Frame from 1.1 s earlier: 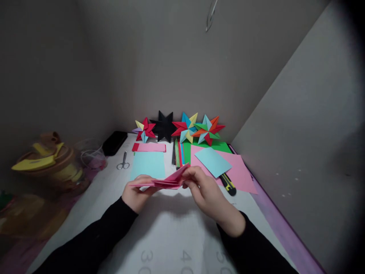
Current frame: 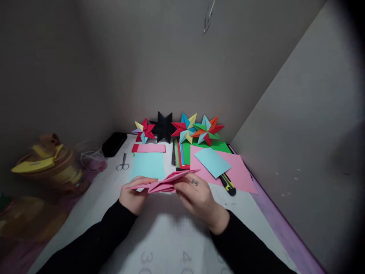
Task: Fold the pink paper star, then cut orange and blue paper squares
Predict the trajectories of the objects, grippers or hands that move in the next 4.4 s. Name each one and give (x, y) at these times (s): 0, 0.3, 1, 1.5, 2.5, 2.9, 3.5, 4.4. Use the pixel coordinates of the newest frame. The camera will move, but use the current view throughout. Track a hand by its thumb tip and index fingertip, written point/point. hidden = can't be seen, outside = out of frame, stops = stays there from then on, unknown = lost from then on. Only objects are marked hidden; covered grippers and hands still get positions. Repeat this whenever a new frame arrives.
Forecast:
pink origami star: (164, 184) (166, 181) (169, 183) (171, 184) (171, 196) (170, 184) (168, 187) (158, 198)
left hand: (153, 184)/(157, 181) (159, 186)/(160, 183) (162, 188)/(161, 193) (163, 191)/(162, 197) (163, 191)/(155, 203) (157, 183)/(159, 177) (160, 191)/(160, 190) (128, 169)/(132, 173)
right hand: (180, 188)/(172, 188) (183, 180)/(180, 180) (182, 178)/(182, 180) (181, 175)/(182, 179) (182, 192)/(180, 192) (180, 179)/(182, 182) (176, 178)/(174, 177) (137, 196)/(145, 174)

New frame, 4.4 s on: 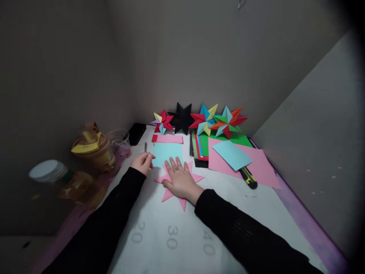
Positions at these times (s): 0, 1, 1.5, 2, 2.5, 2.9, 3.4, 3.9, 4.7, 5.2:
pink origami star: (179, 183) (182, 182) (182, 178) (182, 179) (179, 175) (183, 178) (181, 180) (176, 180) (181, 175) (184, 184)
left hand: (153, 156)/(155, 160) (180, 191)/(179, 174) (178, 189)/(179, 174) (178, 187)/(180, 179) (181, 187)/(182, 176) (179, 193)/(180, 175) (175, 191)/(172, 171) (168, 198)/(169, 171) (175, 182)/(178, 178) (177, 181)/(174, 177)
right hand: (161, 180)/(165, 162) (191, 184)/(185, 172) (189, 185)/(184, 174) (188, 184)/(183, 176) (183, 190)/(181, 172) (203, 179)/(200, 166) (196, 183)/(196, 174) (196, 182)/(196, 179) (204, 174)/(203, 161) (194, 193)/(189, 181)

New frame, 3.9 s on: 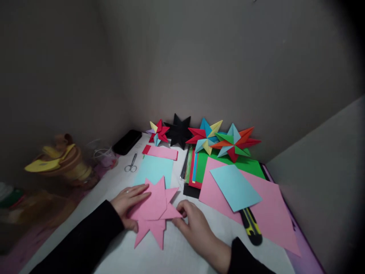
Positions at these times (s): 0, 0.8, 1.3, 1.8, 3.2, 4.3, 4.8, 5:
pink origami star: (154, 209) (154, 211) (155, 223) (162, 245) (149, 248) (150, 255) (161, 223) (157, 223)
left hand: (139, 232)/(150, 193) (141, 222)/(153, 210) (147, 217)/(150, 208) (134, 226)/(144, 197) (134, 210)/(140, 189) (128, 229)/(133, 219) (136, 224)/(139, 186) (140, 224)/(144, 203)
right hand: (176, 217)/(177, 213) (178, 222)/(186, 195) (159, 246)/(162, 221) (168, 258)/(168, 226) (168, 268)/(162, 240) outside/(161, 256) (172, 241)/(170, 242) (173, 252)/(166, 233)

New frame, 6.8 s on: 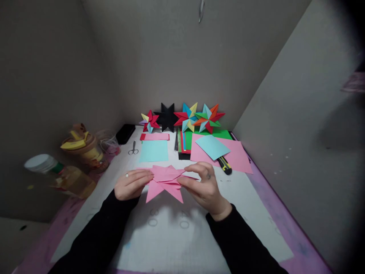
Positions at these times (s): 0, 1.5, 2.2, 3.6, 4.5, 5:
pink origami star: (165, 180) (173, 167) (165, 169) (167, 173) stops
left hand: (148, 182)/(154, 178) (155, 171)/(143, 156) (160, 177)/(160, 179) (162, 180)/(159, 185) stops
right hand: (186, 180)/(179, 181) (186, 171)/(185, 166) (183, 171)/(181, 168) (178, 178)/(177, 171) (178, 176)/(176, 171) (181, 173)/(185, 169)

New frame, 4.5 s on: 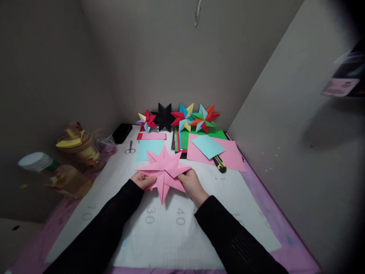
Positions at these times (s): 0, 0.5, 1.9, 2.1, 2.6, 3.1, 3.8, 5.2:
left hand: (159, 179)/(156, 183) (158, 178)/(155, 183) (157, 175)/(156, 175) (158, 175)/(155, 178) (158, 176)/(155, 179) (159, 178)/(157, 180) stops
right hand: (174, 174)/(173, 169) (177, 171)/(181, 168) (178, 170)/(178, 166) (178, 170)/(178, 166) (177, 171)/(175, 167) (178, 175)/(177, 171) (177, 173)/(178, 172) (170, 175)/(176, 167)

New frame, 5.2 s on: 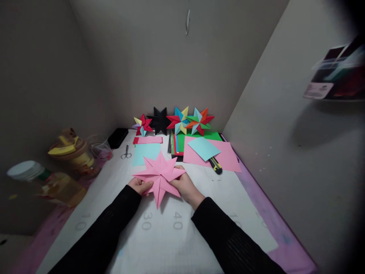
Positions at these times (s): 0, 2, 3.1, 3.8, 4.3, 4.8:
pink origami star: (160, 176) (158, 171) (159, 173) (161, 173) (161, 167) (160, 180)
right hand: (167, 179)/(172, 171) (175, 169)/(174, 171) (168, 175)/(167, 177) (169, 176)/(168, 176) (172, 174)/(169, 167) (177, 174)/(177, 168)

